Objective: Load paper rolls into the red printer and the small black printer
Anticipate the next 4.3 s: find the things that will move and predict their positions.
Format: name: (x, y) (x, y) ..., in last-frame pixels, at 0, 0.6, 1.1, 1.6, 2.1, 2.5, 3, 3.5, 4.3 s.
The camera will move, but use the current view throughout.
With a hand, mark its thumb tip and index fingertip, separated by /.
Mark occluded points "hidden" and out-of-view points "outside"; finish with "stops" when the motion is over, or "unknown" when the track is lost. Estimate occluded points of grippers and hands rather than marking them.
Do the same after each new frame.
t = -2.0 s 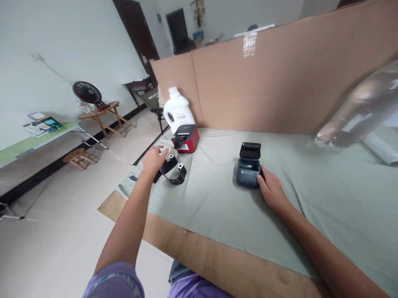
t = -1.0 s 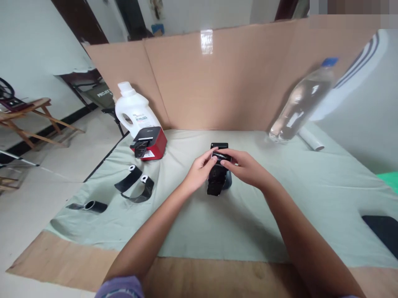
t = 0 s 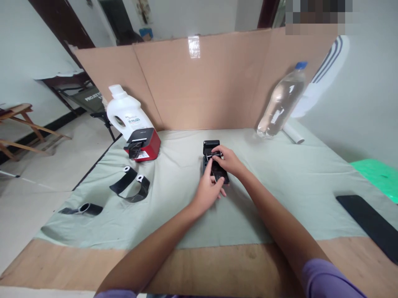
left hand: (223, 173)/(206, 158) (222, 178)/(218, 169) (221, 183)/(223, 182) (220, 186)/(223, 186) (206, 161)/(204, 156) stops

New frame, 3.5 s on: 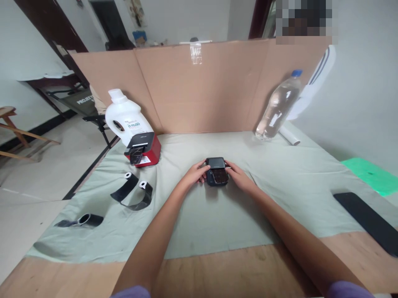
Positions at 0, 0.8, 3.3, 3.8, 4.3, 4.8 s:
small black printer: (216, 171) (216, 172) (278, 148) stops
red printer with black lid: (144, 150) (144, 150) (142, 148) (181, 146) (212, 164) (213, 164)
left hand: (209, 166)/(205, 159) (210, 166)/(206, 160) (132, 146)/(134, 147) (171, 148)/(173, 141) (205, 169)/(199, 157) (202, 168)/(202, 159)

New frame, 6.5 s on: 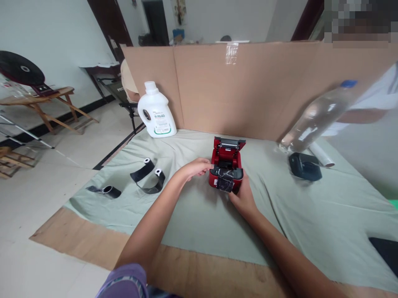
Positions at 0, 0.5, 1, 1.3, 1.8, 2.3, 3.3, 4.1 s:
black paper roll with crinkled end: hidden hidden (224, 164) (222, 167) (225, 157) (226, 157) (225, 157) (221, 151)
left hand: (217, 169)/(207, 169) (225, 164)/(228, 163) (220, 156)/(229, 155) (223, 156)/(226, 160) (226, 161)/(225, 158) (226, 153)/(224, 156) (223, 151)/(223, 153) unknown
right hand: (226, 186)/(236, 167) (226, 186)/(237, 167) (226, 186)/(237, 167) (227, 186)/(236, 168) (227, 186)/(236, 167) (230, 184)/(239, 165) (227, 165)/(227, 167) (221, 162)/(223, 162)

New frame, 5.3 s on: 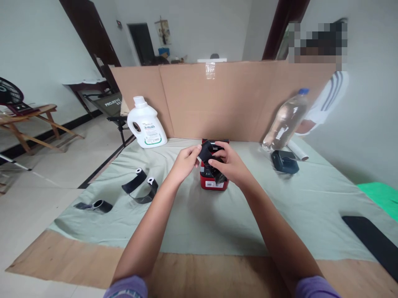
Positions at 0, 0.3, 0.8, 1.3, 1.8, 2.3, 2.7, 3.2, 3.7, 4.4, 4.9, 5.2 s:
black paper roll with crinkled end: (207, 152) (206, 153) (205, 150) (209, 151) (207, 152) (136, 142) (117, 169) (121, 172) stops
black paper roll with smooth end: (141, 175) (141, 175) (141, 175) (141, 175) (141, 175) (141, 175) (141, 175) (141, 175) (161, 158) (214, 158) (213, 163) (212, 165)
left hand: (203, 145)/(200, 159) (203, 143)/(204, 152) (208, 149)/(204, 152) (205, 144)/(204, 160) (213, 155)/(210, 156) (139, 142)/(131, 148) (127, 165)/(116, 170) (133, 160)/(124, 163) (160, 163)/(160, 154) (216, 161)/(209, 147) (219, 177)/(213, 164) (217, 177)/(215, 170)
right hand: (210, 160)/(213, 144) (210, 159)/(210, 146) (212, 157)/(211, 144) (212, 156)/(213, 144) (210, 157)/(211, 146) (175, 211)/(167, 194) (172, 225)/(162, 212) (171, 225)/(163, 211) (186, 168)/(181, 161) (217, 159)/(215, 156) (218, 162)/(216, 160) (217, 165)/(215, 163)

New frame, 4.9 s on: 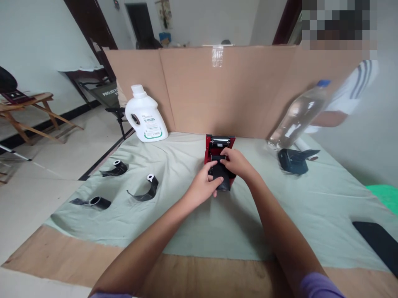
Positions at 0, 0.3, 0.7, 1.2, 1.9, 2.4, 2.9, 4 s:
left hand: (224, 177)/(218, 163) (222, 177)/(219, 168) (222, 178)/(224, 171) (223, 182)/(228, 178) (209, 162)/(205, 155) (207, 163)/(205, 157) (208, 164)/(207, 159) (205, 162)/(208, 157)
right hand: (223, 160)/(221, 157) (221, 163)/(219, 161) (229, 144)/(231, 141) (234, 162)/(234, 166) (234, 171)/(230, 169) (233, 174)/(231, 163) (234, 171)/(230, 167) (219, 183)/(228, 157)

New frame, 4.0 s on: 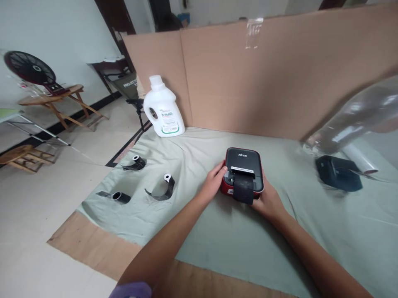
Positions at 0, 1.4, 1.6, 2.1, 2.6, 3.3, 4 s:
small black printer: (338, 174) (338, 174) (338, 174) (338, 174) (297, 175) (241, 177) (244, 182)
red printer with black lid: (243, 174) (167, 142) stops
left hand: (227, 167)/(229, 161) (142, 136)/(145, 132) (147, 144)/(153, 136) (244, 243)/(253, 223) (245, 246)/(253, 225) (243, 244)/(250, 225) (228, 175)/(235, 168)

